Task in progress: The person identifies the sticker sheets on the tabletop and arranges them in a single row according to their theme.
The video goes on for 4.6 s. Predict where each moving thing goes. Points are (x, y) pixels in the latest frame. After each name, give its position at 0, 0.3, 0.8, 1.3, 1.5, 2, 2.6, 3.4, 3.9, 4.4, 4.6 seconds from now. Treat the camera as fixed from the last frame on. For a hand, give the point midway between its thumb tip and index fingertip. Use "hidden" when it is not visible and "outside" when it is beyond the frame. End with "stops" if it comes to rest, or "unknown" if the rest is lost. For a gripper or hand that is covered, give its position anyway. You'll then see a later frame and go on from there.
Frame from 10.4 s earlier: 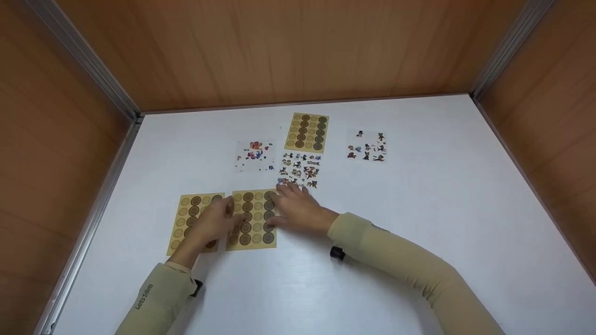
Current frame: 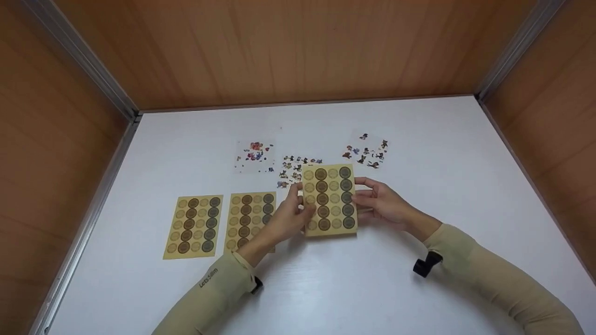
yellow sheet of round stickers: hidden (324, 206) (318, 218) (313, 219) (311, 221) (310, 224) stops

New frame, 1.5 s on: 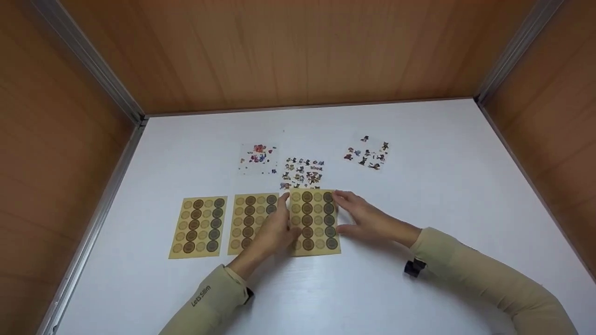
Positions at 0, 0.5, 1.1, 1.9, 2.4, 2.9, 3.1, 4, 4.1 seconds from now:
left hand: (289, 210) (293, 226) (301, 232) (296, 230) unknown
right hand: (329, 211) (322, 229) (318, 228) (319, 219) (320, 218) (320, 218) (320, 219) (318, 209) (317, 204)

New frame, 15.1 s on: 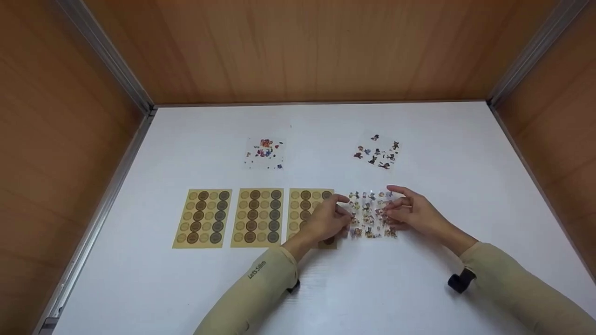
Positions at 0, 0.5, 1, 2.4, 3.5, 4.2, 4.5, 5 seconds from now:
left hand: (345, 210) (341, 207) (339, 205) (335, 203) (346, 218) stops
right hand: (382, 199) (382, 197) (380, 208) (378, 218) (379, 216) unknown

